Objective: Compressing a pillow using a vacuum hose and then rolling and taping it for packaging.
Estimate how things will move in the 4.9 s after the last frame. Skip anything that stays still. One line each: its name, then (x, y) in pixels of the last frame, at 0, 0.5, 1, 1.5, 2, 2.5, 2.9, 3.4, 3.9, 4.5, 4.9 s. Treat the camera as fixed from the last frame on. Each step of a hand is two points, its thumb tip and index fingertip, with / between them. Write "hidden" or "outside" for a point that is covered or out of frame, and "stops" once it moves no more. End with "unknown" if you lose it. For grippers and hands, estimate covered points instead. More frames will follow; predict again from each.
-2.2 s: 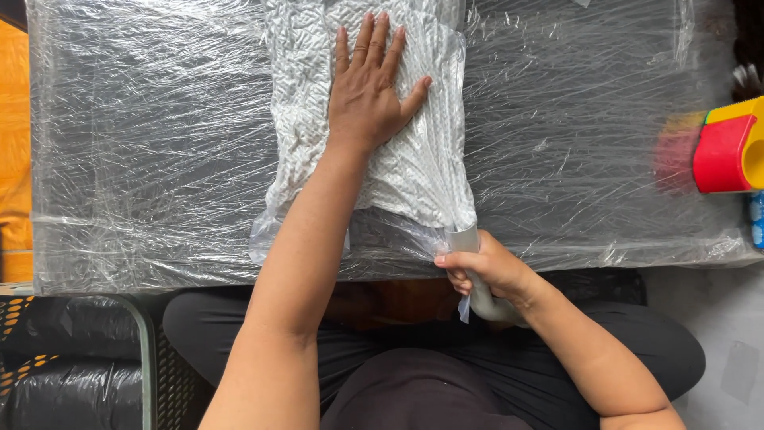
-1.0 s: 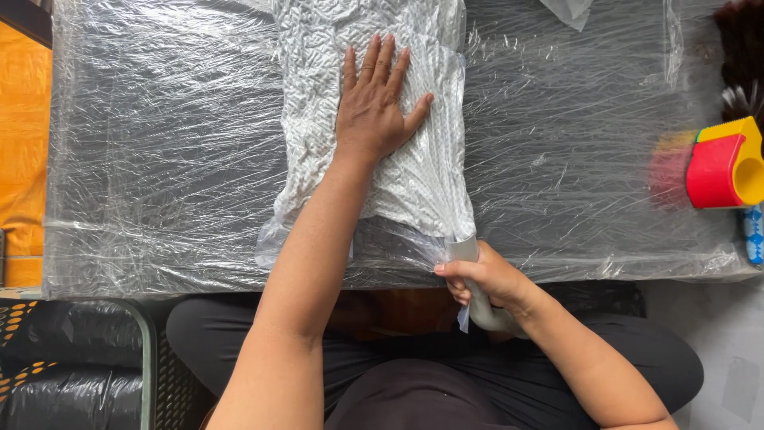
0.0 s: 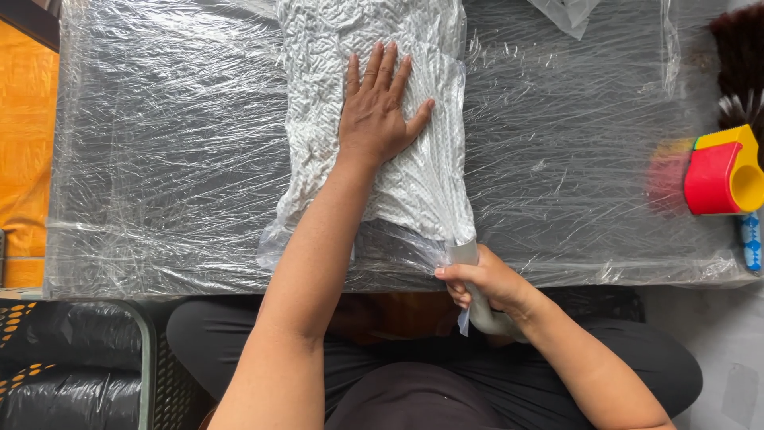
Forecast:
white quilted pillow in clear plastic bag: (376, 112) (373, 104) (376, 102) (383, 90) (376, 81) (377, 79) (383, 77) (375, 80) (370, 92) (373, 104) (373, 107)
left hand: (429, 101)/(404, 56) (422, 82)/(388, 35) (393, 57)/(338, 16) (382, 15)/outside outside outside outside outside (345, 103)/(291, 121) (355, 137)/(290, 128) (363, 147)/(286, 125)
right hand: (440, 274)/(458, 283) (449, 279)/(465, 287) (446, 284)/(462, 291) (451, 283)/(464, 288) (443, 273)/(444, 269) (443, 282)/(436, 265) (444, 280)/(440, 265) (445, 282)/(441, 272) (443, 285)/(463, 295) stops

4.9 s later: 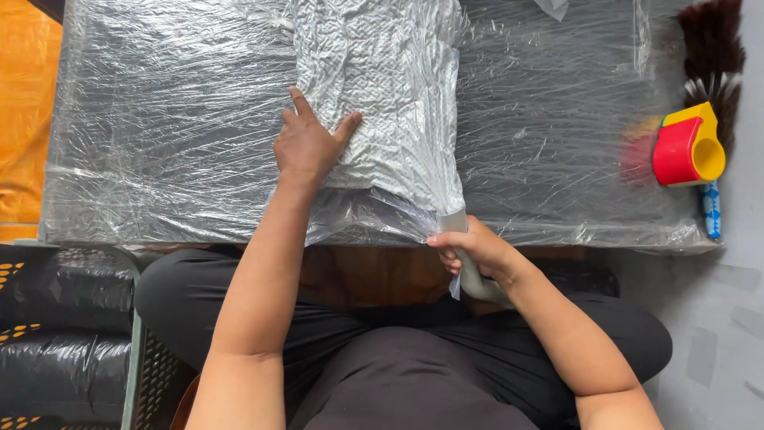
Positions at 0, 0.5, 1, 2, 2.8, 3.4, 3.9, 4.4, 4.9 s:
white quilted pillow in clear plastic bag: (376, 72) (376, 70) (377, 68) (378, 65) (378, 69) (384, 58) (377, 70) (378, 63) (378, 58)
left hand: (363, 114)/(293, 93) (361, 111)/(294, 92) (360, 112)/(294, 93) (359, 112)/(296, 96) (358, 113)/(297, 97) (393, 69)/(349, 18) (429, 36)/outside (443, 20)/(407, 2) (441, 4)/outside
right hand: (428, 240)/(450, 251) (427, 242)/(448, 253) (427, 243)/(447, 255) (427, 245)/(448, 255) (426, 244)/(448, 256) (436, 243)/(446, 248) (429, 245)/(437, 247) (431, 242)/(439, 245) (430, 239)/(434, 240)

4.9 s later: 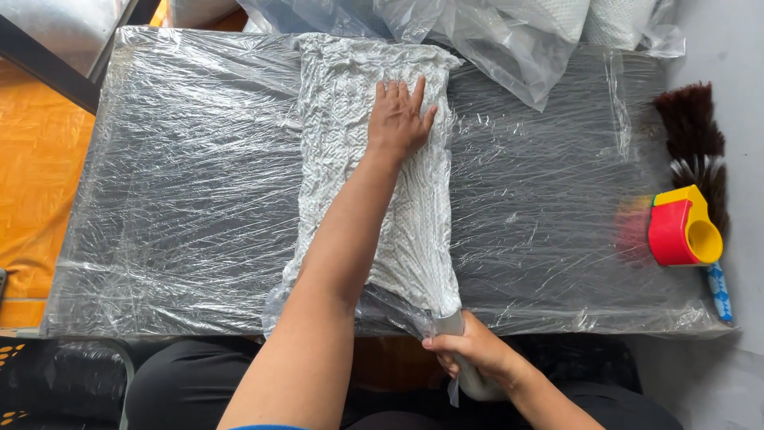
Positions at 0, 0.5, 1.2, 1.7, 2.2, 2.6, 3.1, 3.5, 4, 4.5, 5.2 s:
white quilted pillow in clear plastic bag: (375, 161) (378, 163) (379, 157) (384, 153) (384, 167) (390, 171) (384, 171) (384, 178) (382, 173) (382, 185) (377, 185)
grey vacuum hose with nozzle: (463, 364) (467, 370) (469, 372) (472, 363) (479, 374) (477, 372) (474, 369) (475, 366) (473, 370) (468, 372) (465, 369)
left hand: (435, 106)/(413, 79) (427, 92)/(410, 73) (387, 68)/(354, 40) (379, 54)/(335, 28) (361, 148)/(328, 116) (357, 144)/(322, 116) (420, 210)/(374, 162) (419, 204)/(373, 152) (418, 202)/(372, 151) (412, 208)/(381, 178) (488, 384)/(482, 382)
right hand: (429, 345)/(433, 345) (432, 352)/(433, 347) (434, 354)/(431, 341) (437, 346)/(430, 327) (443, 354)/(442, 348) (441, 348)/(455, 352) (436, 342)/(456, 354) (441, 342)/(454, 347) (439, 343)/(452, 350) (436, 341)/(444, 346) (429, 339)/(444, 349)

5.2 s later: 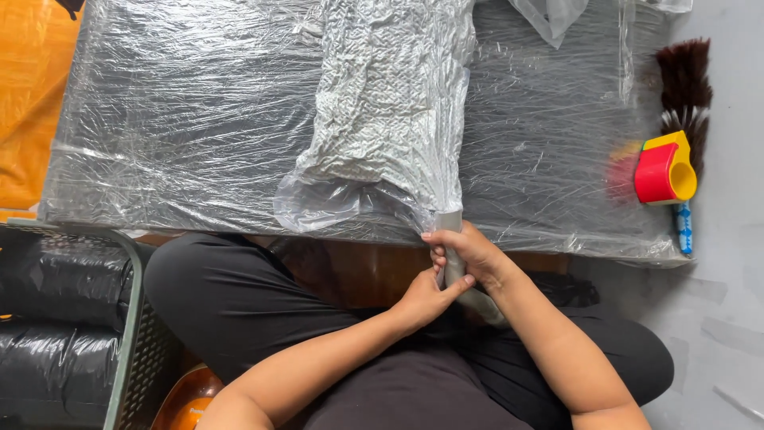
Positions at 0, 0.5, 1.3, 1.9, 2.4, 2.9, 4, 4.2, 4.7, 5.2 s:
white quilted pillow in clear plastic bag: (392, 79) (388, 84) (387, 84) (385, 85) (386, 87) (387, 86) (393, 85) (387, 90) (390, 94) (393, 96)
grey vacuum hose with nozzle: (454, 266) (452, 269) (449, 274) (448, 278) (447, 283) (445, 288) (404, 286) (396, 290) hidden hidden
left hand: (474, 277)/(465, 284) (471, 282)/(463, 287) (467, 289)/(457, 290) (465, 296)/(457, 296) (466, 298)/(456, 299) (464, 307)/(455, 305) (414, 290)/(406, 293) (405, 290)/(398, 296) (389, 244)/(390, 245) (402, 254)/(400, 251)
right hand: (424, 236)/(437, 245) (421, 236)/(435, 243) (419, 232)/(430, 236) (419, 233)/(428, 237) (417, 231)/(426, 235) (412, 222)/(422, 232) (439, 228)/(449, 230) (444, 220)/(457, 229) stops

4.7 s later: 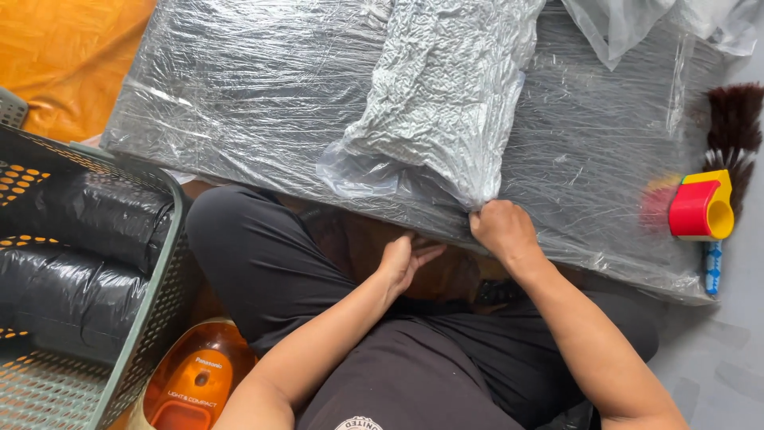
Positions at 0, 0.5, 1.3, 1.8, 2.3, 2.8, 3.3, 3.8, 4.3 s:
white quilted pillow in clear plastic bag: (449, 81) (451, 83) (349, 85) (398, 130) (389, 109) (464, 91) (460, 72) (487, 34) (518, 98)
left hand: (417, 230)/(415, 232) (429, 242)/(424, 239) outside outside outside (308, 163)/(294, 173) (435, 82)/(404, 86) (601, 19)/(579, 23) (477, 171)/(444, 178)
right hand: (478, 212)/(491, 224) (476, 212)/(488, 226) (488, 204)/(500, 216) (495, 201)/(500, 213) (495, 202)/(512, 215) (490, 224)/(502, 237) (485, 224)/(492, 237) (459, 220)/(464, 227) (449, 227)/(456, 247)

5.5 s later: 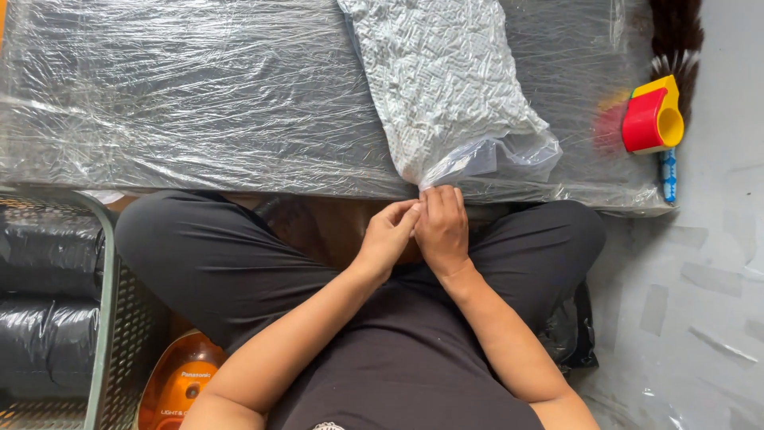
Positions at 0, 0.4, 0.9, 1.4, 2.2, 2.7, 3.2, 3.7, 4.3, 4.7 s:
white quilted pillow in clear plastic bag: (439, 57) (441, 60) (440, 60) (461, 39) (444, 54) (446, 54) (418, 65) (433, 79) (418, 76) (419, 78)
strip of clear tape: (722, 346) (722, 346) (722, 346) (722, 346) (737, 312) (736, 321) (660, 247) (459, 211) (431, 207) (427, 207)
left hand: (421, 201)/(417, 197) (423, 203)/(424, 196) (422, 200)/(417, 198) (406, 194)/(408, 199) (388, 196)/(390, 201) (389, 197)/(392, 202) (392, 206)/(395, 211) (398, 197)/(407, 201) (395, 199)/(407, 204) (395, 198)/(400, 205)
right hand: (420, 194)/(421, 197) (421, 206)/(423, 204) (413, 240)/(413, 220) (511, 254)/(523, 240) outside/(741, 296) (763, 308)/(748, 311) (680, 241)/(679, 245) (442, 205)/(455, 201) (410, 201)/(416, 199) (414, 200)/(422, 204)

